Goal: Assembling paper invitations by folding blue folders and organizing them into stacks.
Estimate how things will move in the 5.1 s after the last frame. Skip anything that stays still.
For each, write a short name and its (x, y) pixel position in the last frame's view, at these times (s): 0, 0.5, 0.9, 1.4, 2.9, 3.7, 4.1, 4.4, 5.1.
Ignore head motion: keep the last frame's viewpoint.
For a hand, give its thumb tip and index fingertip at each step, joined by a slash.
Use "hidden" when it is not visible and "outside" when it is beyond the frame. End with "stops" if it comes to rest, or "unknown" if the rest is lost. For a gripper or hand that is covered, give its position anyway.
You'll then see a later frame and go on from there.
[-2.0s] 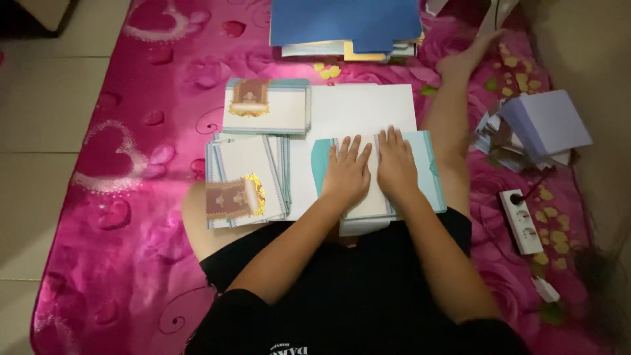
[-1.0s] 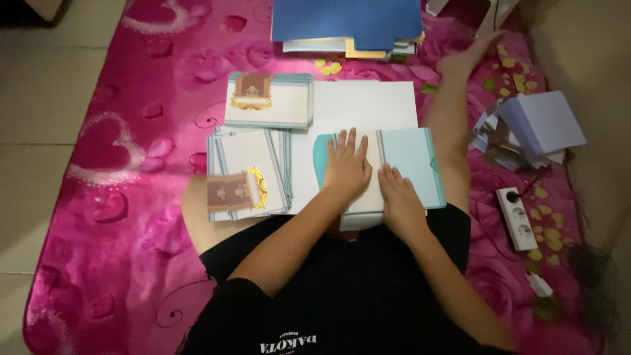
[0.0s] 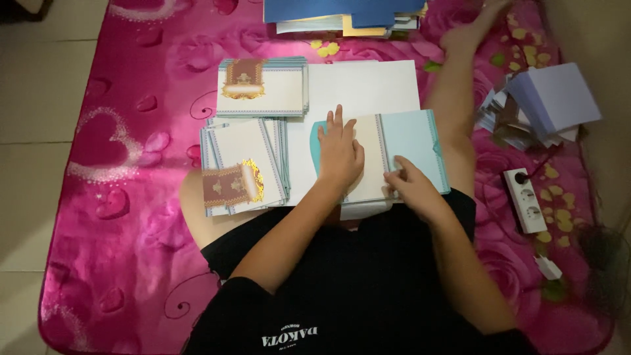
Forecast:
cream and teal invitation card: (361, 158) (359, 158) (361, 153) (373, 127) (346, 166) stops
left hand: (354, 144)/(353, 120) (357, 148)/(360, 127) (374, 157)/(389, 142) (336, 124)/(332, 118) (355, 156)/(352, 130) (359, 145)/(355, 120) (360, 139)/(360, 118) (364, 147)/(362, 125) (357, 157)/(353, 129)
right hand: (384, 175)/(395, 160) (404, 162)/(388, 162) (384, 161)/(372, 172) (425, 153)/(412, 145) (374, 172)/(367, 147) (376, 185)/(371, 158) (373, 168)/(369, 143) (375, 173)/(371, 148) (376, 168)/(361, 141)

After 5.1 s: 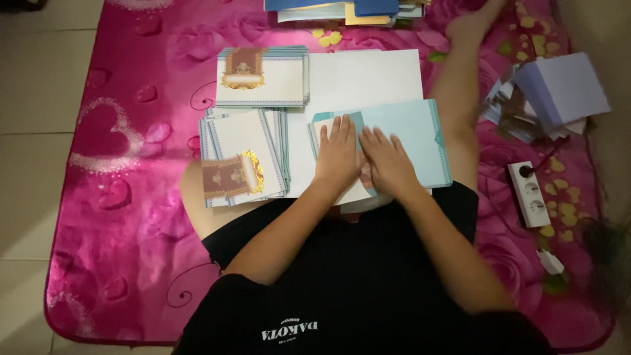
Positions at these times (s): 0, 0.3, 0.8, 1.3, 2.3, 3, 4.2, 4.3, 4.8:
left hand: (356, 151)/(352, 123) (353, 151)/(351, 125) (354, 152)/(352, 129) (354, 151)/(354, 131) (364, 139)/(362, 116) (357, 151)/(355, 124) (364, 147)/(363, 121) (364, 139)/(362, 115) (357, 156)/(355, 131)
right hand: (375, 161)/(360, 135) (374, 156)/(364, 129) (370, 139)/(361, 112) (379, 175)/(370, 147) (375, 157)/(368, 131) (378, 165)/(371, 140) (372, 148)/(367, 124) (376, 166)/(371, 142) (372, 143)/(363, 118)

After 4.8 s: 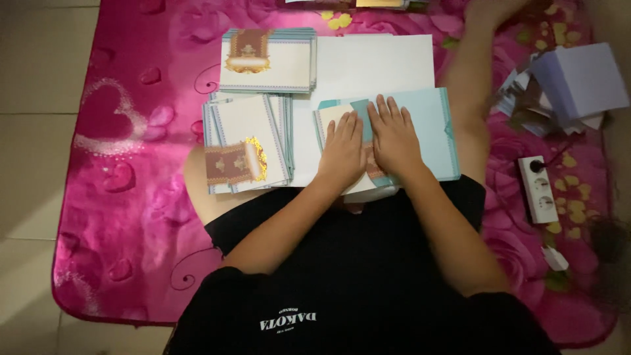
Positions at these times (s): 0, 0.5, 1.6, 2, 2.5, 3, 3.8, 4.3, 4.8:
left hand: (361, 146)/(361, 119) (355, 143)/(359, 121) (365, 139)/(361, 110) (364, 140)/(362, 110) (365, 139)/(361, 110) (375, 120)/(370, 95) (372, 148)/(369, 121) (374, 132)/(373, 104) (367, 144)/(361, 116)
right hand: (378, 133)/(370, 106) (383, 175)/(388, 140) (383, 163)/(373, 135) (372, 127)/(366, 100) (375, 137)/(367, 111) (389, 164)/(385, 137) (379, 141)/(374, 115) (386, 174)/(382, 145) (385, 164)/(376, 139)

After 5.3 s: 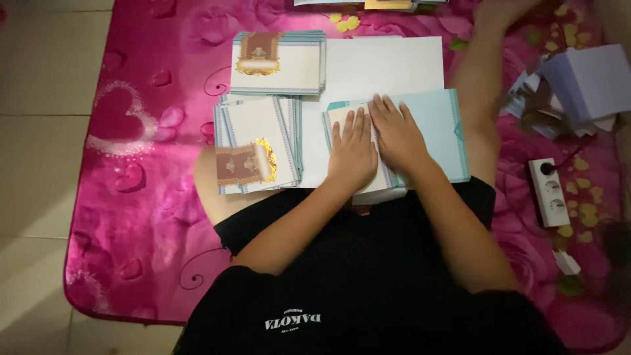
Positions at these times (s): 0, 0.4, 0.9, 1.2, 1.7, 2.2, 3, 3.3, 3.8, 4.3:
cream and teal invitation card: (357, 149) (358, 147) (362, 148) (356, 146) (351, 149) (363, 155) (347, 155) (326, 142) (261, 143) (254, 143)
cream and teal invitation card: (431, 133) (431, 133) (431, 133) (431, 133) (431, 133) (431, 133) (431, 133) (431, 133) (431, 133) (401, 132)
left hand: (371, 144)/(367, 116) (373, 144)/(368, 116) (381, 128)/(379, 103) (376, 142)/(376, 115) (374, 131)/(374, 107) (385, 133)/(385, 109) (369, 194)/(389, 159) (335, 171)/(352, 147) (253, 156)/(250, 136) (399, 148)/(408, 126)
right hand: (380, 128)/(371, 104) (386, 147)/(377, 120) (398, 178)/(388, 150) (385, 133)/(381, 109) (383, 162)/(380, 137) (394, 181)/(391, 154) (403, 115)/(405, 93) (402, 114)/(405, 93) (403, 112)/(402, 97) (448, 140)/(467, 134)

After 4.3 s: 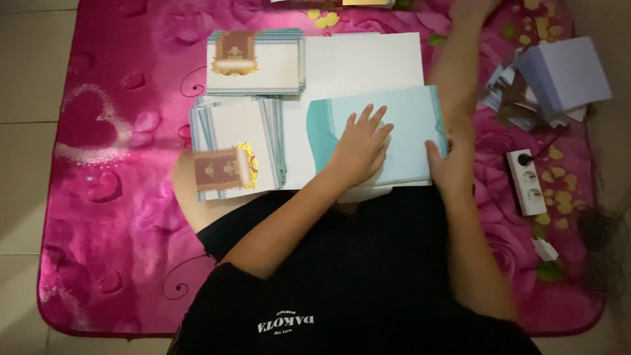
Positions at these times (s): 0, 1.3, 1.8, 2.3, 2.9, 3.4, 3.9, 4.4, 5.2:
cream and teal invitation card: (381, 139) (360, 129) (357, 142) (356, 149) (353, 148) (344, 157) (353, 152) (352, 154) (356, 148)
left hand: (381, 150)/(389, 128) (369, 131)/(374, 123) (343, 123)/(343, 100) (368, 142)/(370, 115) (368, 143)/(368, 116) (366, 147)/(366, 118) (369, 144)/(366, 117) (374, 126)/(374, 100) (371, 127)/(372, 100)
right hand: (428, 141)/(446, 135) (377, 167)/(389, 136) (376, 163)/(379, 134) (380, 128)/(381, 103) (377, 118)/(380, 94) (376, 151)/(380, 124) (384, 154)/(387, 129) (384, 142)/(384, 119) (387, 166)/(387, 140)

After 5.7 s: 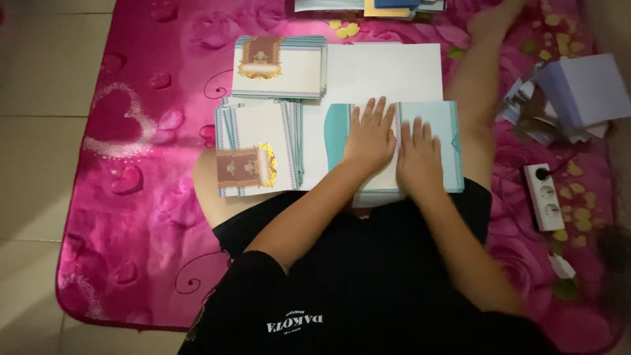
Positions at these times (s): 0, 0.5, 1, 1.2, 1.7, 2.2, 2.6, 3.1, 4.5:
left hand: (389, 132)/(391, 106) (389, 132)/(390, 105) (390, 132)/(391, 104) (389, 131)/(389, 105) (395, 138)/(398, 112) (399, 121)/(402, 99) (398, 128)/(401, 104) (398, 147)/(403, 121) (390, 156)/(393, 126)
right hand: (401, 148)/(405, 124) (400, 128)/(402, 103) (398, 152)/(397, 126) (396, 126)/(396, 102) (400, 158)/(404, 132) (402, 179)/(404, 152) (401, 145)/(405, 121) (406, 147)/(408, 122) (397, 124)/(397, 101)

